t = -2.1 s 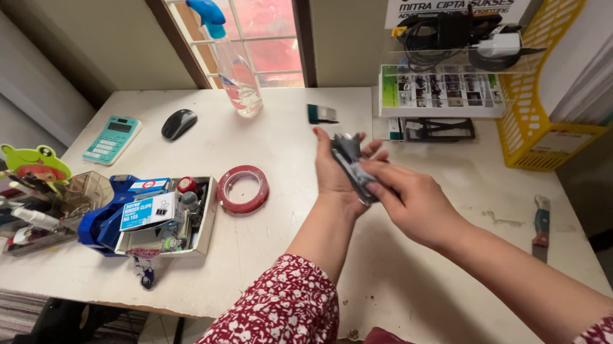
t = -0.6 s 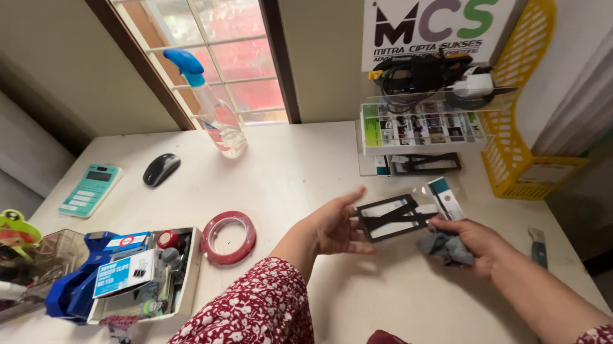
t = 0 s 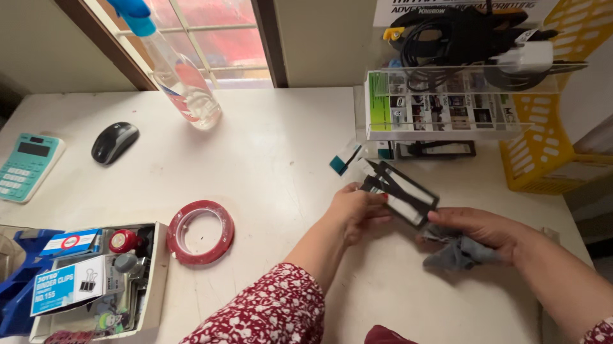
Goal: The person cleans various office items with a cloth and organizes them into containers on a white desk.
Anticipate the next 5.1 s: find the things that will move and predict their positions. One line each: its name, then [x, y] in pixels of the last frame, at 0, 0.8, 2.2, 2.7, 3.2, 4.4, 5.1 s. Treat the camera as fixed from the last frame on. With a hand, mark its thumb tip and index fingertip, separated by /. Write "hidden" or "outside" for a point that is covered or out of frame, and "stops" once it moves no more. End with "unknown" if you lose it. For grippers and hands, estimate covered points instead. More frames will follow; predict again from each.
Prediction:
black item in clear packet: [391, 187] [431, 157] [426, 139] stops
grey cloth: [460, 252] [460, 179] [349, 236] [325, 209] [356, 240] [248, 120] [340, 187]
red tape roll: [200, 232] [200, 232] [205, 223] [327, 233] [248, 254] [235, 240] [235, 240]
spray bottle with blue trigger: [182, 81] [182, 81] [182, 81] [182, 81] [182, 81] [191, 81] [220, 102]
left hand: [384, 195]/[377, 185] [385, 147]/[386, 142] [229, 233]/[222, 234] [339, 257]/[335, 253] [266, 276]/[265, 270] [215, 104]/[167, 78] [242, 141]/[199, 100]
right hand: [435, 211]/[421, 220] [462, 144]/[478, 136] [352, 216]/[358, 188] [339, 202]/[330, 194] [352, 229]/[365, 203] [261, 135]/[256, 120] [335, 204]/[354, 183]

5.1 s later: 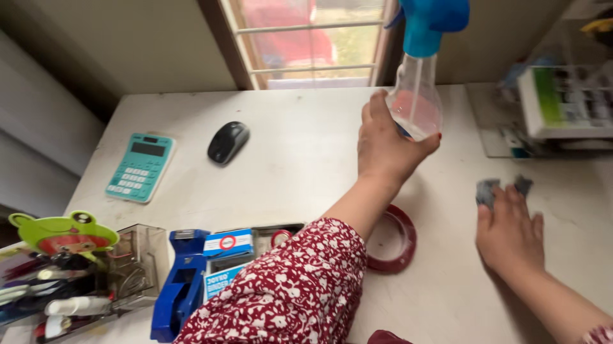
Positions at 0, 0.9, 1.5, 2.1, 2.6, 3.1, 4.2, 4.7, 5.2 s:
grey cloth: [498, 191] [524, 335] [540, 318] stops
spray bottle with blue trigger: [417, 94] [532, 179] stops
white stationery tray: [257, 248] [257, 248] [257, 248] [306, 245] [347, 170] [411, 125] [462, 102] [480, 100] [467, 100]
binder clips box: [225, 282] [225, 282] [225, 282] [225, 282] [328, 161] [399, 115] [458, 92] [473, 82] [464, 76]
blue tape dispenser: [182, 285] [182, 285] [214, 251] [187, 295] [219, 241] stops
left hand: [436, 138]/[383, 90] [532, 239]/[479, 166] [222, 284]/[209, 280] [232, 255]/[221, 249] [280, 156]/[284, 173] [367, 132]/[366, 139] [429, 115]/[424, 119] [464, 103]/[443, 77] [445, 103]/[440, 73]
right hand: [486, 208]/[504, 187] outside/[523, 340] [336, 307]/[341, 297] [344, 280]/[340, 256] [391, 202]/[385, 185] [456, 146]/[457, 132] [459, 135]/[496, 126] [461, 138]/[506, 130] [426, 148]/[465, 127]

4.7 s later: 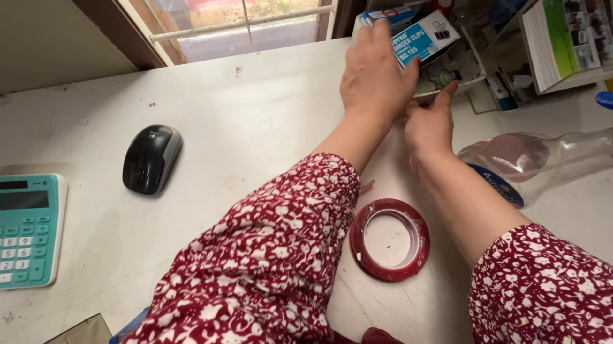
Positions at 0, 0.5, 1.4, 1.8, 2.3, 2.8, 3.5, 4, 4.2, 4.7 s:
white stationery tray: [426, 57] [402, 59] stops
binder clips box: [423, 40] [411, 33] [425, 95] [433, 43] [429, 37] [430, 40] [453, 47] [466, 60] [567, 69] [567, 69]
green acrylic figure: [446, 76] [446, 76] hidden hidden [419, 71] [414, 67] [468, 49] outside outside outside
left hand: [410, 65]/[378, 34] [387, 68]/[373, 29] [369, 117]/[355, 81] [367, 87]/[352, 34] [363, 83]/[353, 29] [365, 87]/[356, 31] [373, 81]/[374, 33] [384, 85]/[382, 52] outside outside
right hand: [411, 106]/[454, 85] [379, 132]/[414, 93] outside [452, 65]/[424, 52] [415, 90]/[424, 58] [413, 79]/[424, 53] [484, 53]/[481, 37] outside outside outside

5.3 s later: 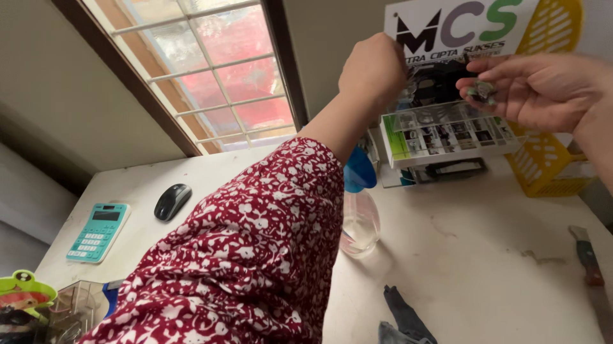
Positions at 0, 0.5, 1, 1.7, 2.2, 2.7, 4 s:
green acrylic figure: [482, 92] [494, 85] [505, 67] [436, 92] [444, 125] [439, 138] [432, 134]
left hand: [396, 68]/[401, 66] [391, 79]/[394, 75] [389, 75]/[395, 70] [402, 96]/[403, 84] [407, 71]/[406, 65] [418, 139]/[416, 130] [402, 146]/[407, 136]
right hand: [485, 70]/[474, 70] [501, 80]/[499, 75] [509, 64]/[509, 55] [447, 85]/[441, 77] [457, 120]/[451, 111] [445, 135]/[441, 126] [443, 134]/[440, 123]

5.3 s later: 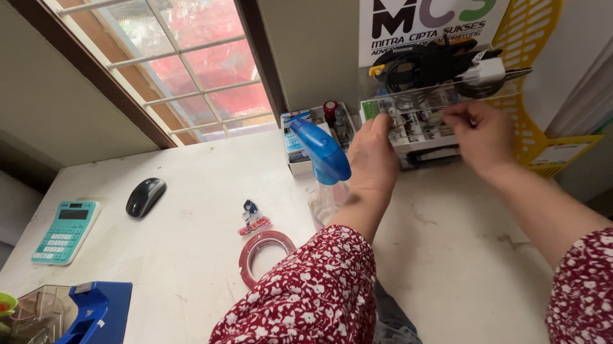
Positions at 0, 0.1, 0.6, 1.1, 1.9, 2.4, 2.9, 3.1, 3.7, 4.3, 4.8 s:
green acrylic figure: [441, 118] [443, 119] [450, 94] [477, 67] [476, 70] [474, 62] [460, 68] [455, 75] [453, 78] hidden hidden
left hand: [382, 134]/[389, 123] [384, 134]/[391, 121] [408, 116]/[416, 93] [439, 76]/[454, 53] [448, 77]/[460, 53] [441, 69]/[453, 42] [422, 67]/[425, 46] [423, 61]/[425, 45] [427, 64]/[425, 48] [443, 110]/[443, 83] [364, 174]/[360, 154]
right hand: [447, 118]/[445, 113] [454, 117]/[452, 112] [470, 94]/[471, 90] [499, 62]/[495, 58] [488, 73]/[479, 56] [487, 46]/[483, 37] [476, 59]/[469, 54] [466, 71]/[462, 64] [460, 75]/[463, 67] [462, 78]/[466, 66] [425, 30]/[422, 36]

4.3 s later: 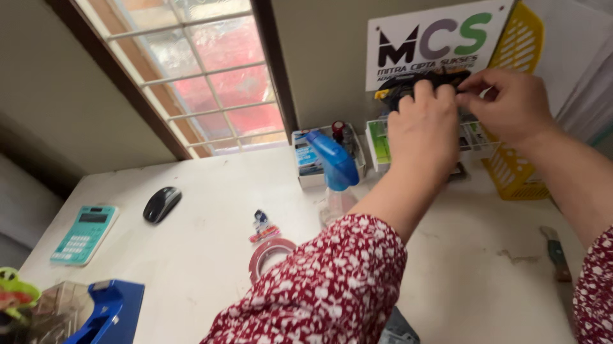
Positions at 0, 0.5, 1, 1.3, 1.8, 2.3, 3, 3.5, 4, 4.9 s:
acrylic anime figure with red logo: [262, 226] [262, 226] [265, 222] [260, 214] [249, 167] [351, 51] [380, 85] [383, 100] [393, 106] [396, 111]
left hand: [441, 124]/[442, 100] [368, 169]/[366, 150] [269, 216]/[250, 220] [277, 222]/[254, 217] [276, 182]/[243, 156] [369, 101]/[343, 33] [360, 93]/[368, 92] [367, 110]/[372, 103] [373, 117]/[382, 107] [356, 110]/[361, 106]
right hand: [459, 99]/[464, 89] [426, 54]/[423, 59] [230, 225]/[217, 217] [256, 239]/[240, 227] [312, 198]/[304, 183] [371, 48]/[371, 36] [397, 73]/[399, 66] [407, 86]/[403, 80] [425, 76]/[421, 66] [440, 120]/[441, 110]

